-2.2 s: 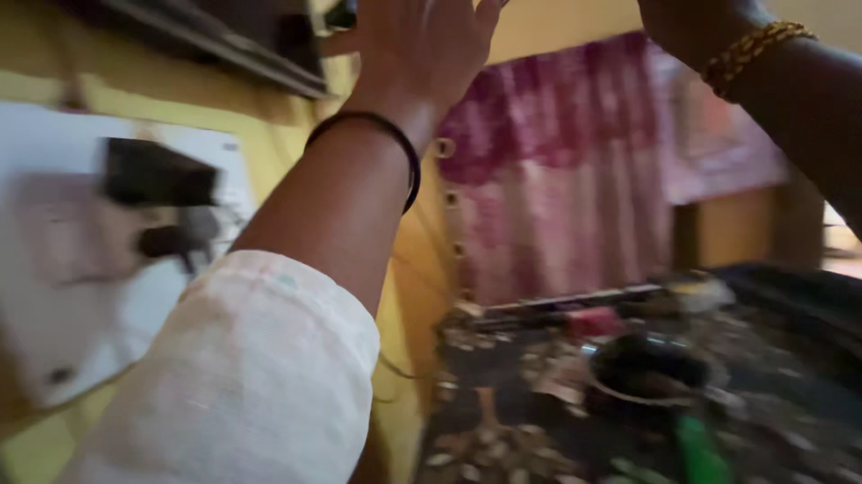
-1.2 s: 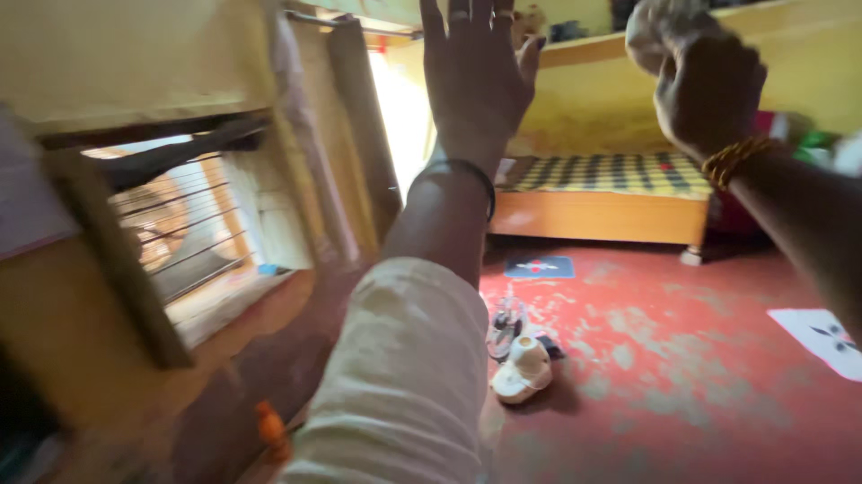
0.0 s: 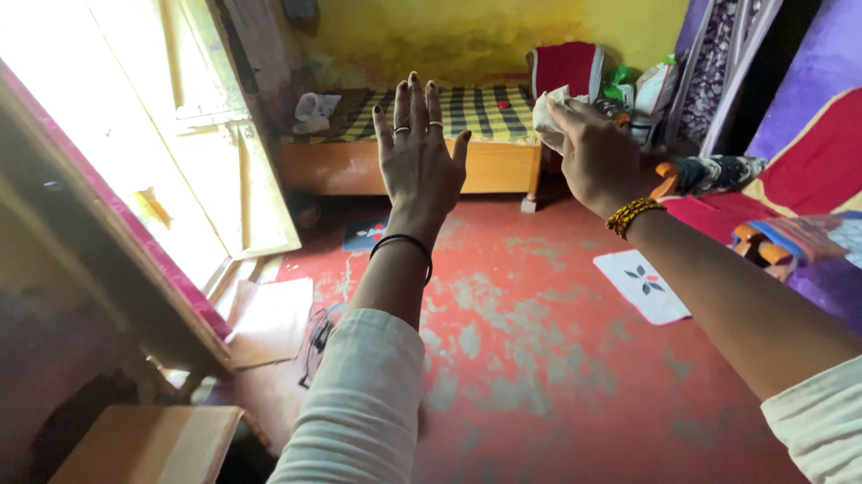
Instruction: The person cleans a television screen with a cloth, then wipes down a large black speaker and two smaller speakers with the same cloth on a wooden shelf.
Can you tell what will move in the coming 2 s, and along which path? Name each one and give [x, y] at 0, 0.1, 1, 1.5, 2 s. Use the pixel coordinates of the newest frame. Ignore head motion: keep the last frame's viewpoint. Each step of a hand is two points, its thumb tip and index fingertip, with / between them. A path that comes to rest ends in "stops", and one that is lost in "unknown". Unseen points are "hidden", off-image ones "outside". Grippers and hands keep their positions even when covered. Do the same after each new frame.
white cloth: [550, 116] [541, 104] [500, 1] outside outside
left hand: [465, 133]/[428, 83] [464, 121]/[430, 74] [453, 5]/outside outside unknown
right hand: [570, 130]/[551, 104] [561, 118]/[543, 96] [508, 3]/outside outside outside

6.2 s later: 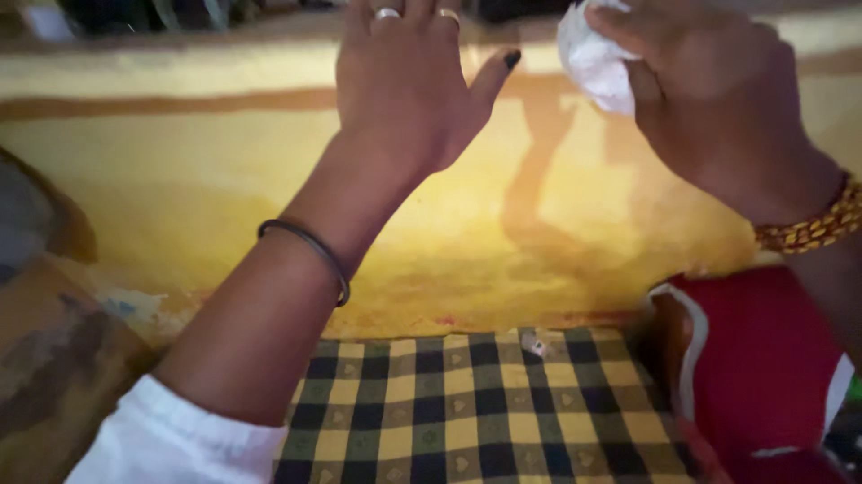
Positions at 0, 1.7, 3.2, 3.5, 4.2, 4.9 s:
white cloth: [595, 56] outside hidden hidden outside outside
left hand: [508, 58]/[443, 14] outside unknown
right hand: [639, 58]/[601, 22] outside unknown

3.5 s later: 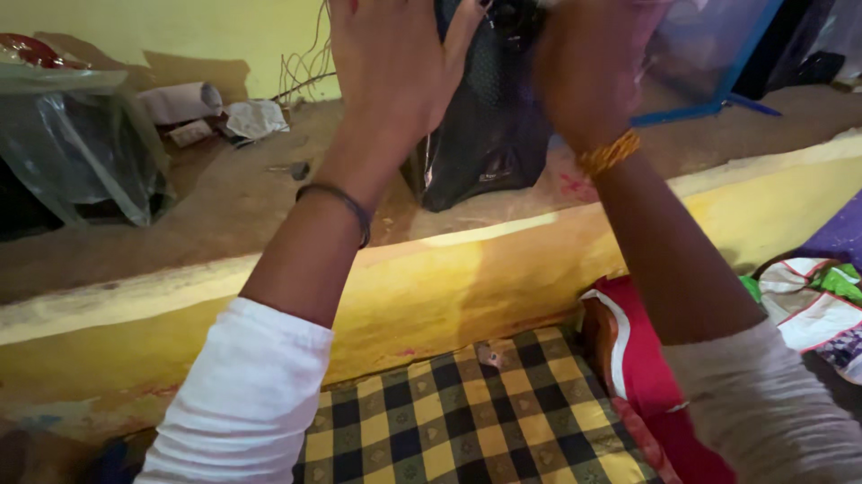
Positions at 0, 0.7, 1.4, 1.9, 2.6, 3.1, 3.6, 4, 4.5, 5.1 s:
white cloth: hidden [543, 62] [509, 13] [490, 32] [465, 58] [473, 152] [527, 115] [546, 98] [542, 95] [510, 96]
left hand: [483, 0]/[431, 0] [512, 75]/[434, 17] [510, 96]/[439, 10] [480, 65]/outside [474, 75]/outside [479, 77]/outside [523, 80]/outside [535, 77]/outside [523, 79]/outside [518, 83]/outside
right hand: [536, 33]/[517, 3] [552, 123]/[523, 81] [502, 43]/[512, 49] [534, 25]/[518, 5] [467, 122]/[444, 88] [466, 181]/[434, 163] [516, 148]/[509, 111] [531, 127]/[548, 89] [515, 136]/[495, 119] [493, 172]/[475, 163]

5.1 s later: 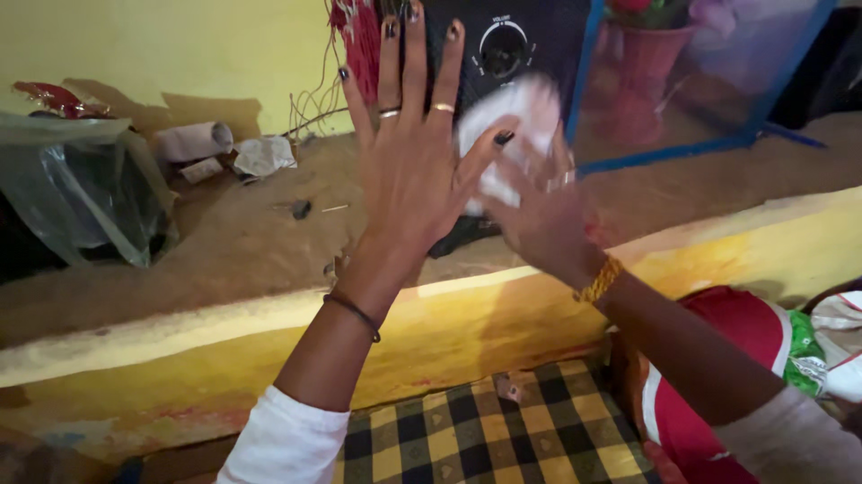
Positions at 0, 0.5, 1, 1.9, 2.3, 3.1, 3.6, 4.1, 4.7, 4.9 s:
white cloth: [509, 132] [479, 18] [458, 8] outside outside outside outside outside outside outside
small green plastic packet: hidden hidden hidden outside outside outside [345, 174] stops
left hand: [508, 125]/[452, 24] [493, 90]/outside [450, 22]/outside outside outside outside outside outside outside outside
right hand: [493, 211]/[472, 202] [466, 127]/[453, 81] [448, 127]/[427, 107] outside outside outside outside outside outside outside

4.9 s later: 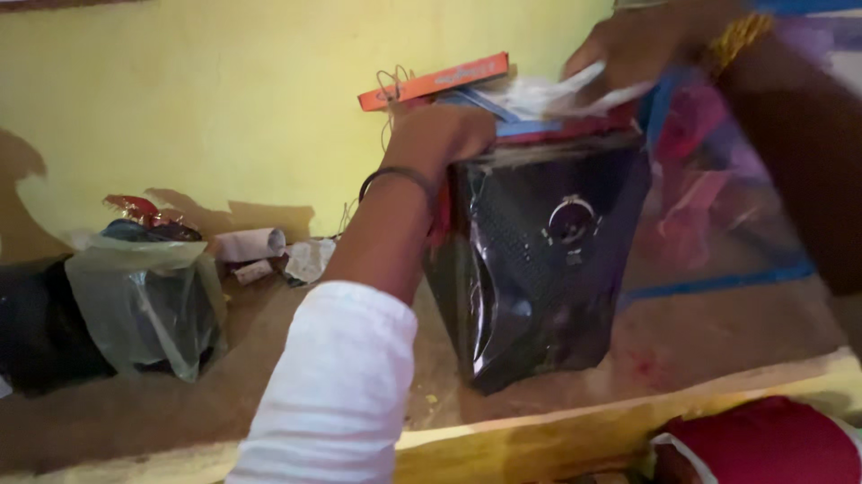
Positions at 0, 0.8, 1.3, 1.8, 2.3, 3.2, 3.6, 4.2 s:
white cloth: [552, 94] [508, 63] [530, 86] [536, 76] [478, 66] [572, 110] [668, 90] [659, 209]
long orange box: [434, 82] [434, 82] [442, 72] [428, 48] [418, 270] stops
left hand: [478, 123]/[473, 117] [475, 133]/[487, 127] [451, 92]/[450, 58] [411, 84]/[410, 79] [434, 107]/[427, 97] [432, 111]/[437, 110] [543, 102]/[520, 108] [645, 137]/[619, 132]
right hand: [567, 90]/[553, 64] [587, 81]/[575, 74] [566, 75]/[547, 74] [563, 68]/[536, 53] [508, 78]/[486, 63] [530, 111]/[513, 108] [676, 146]/[652, 129] [647, 264]/[650, 241]

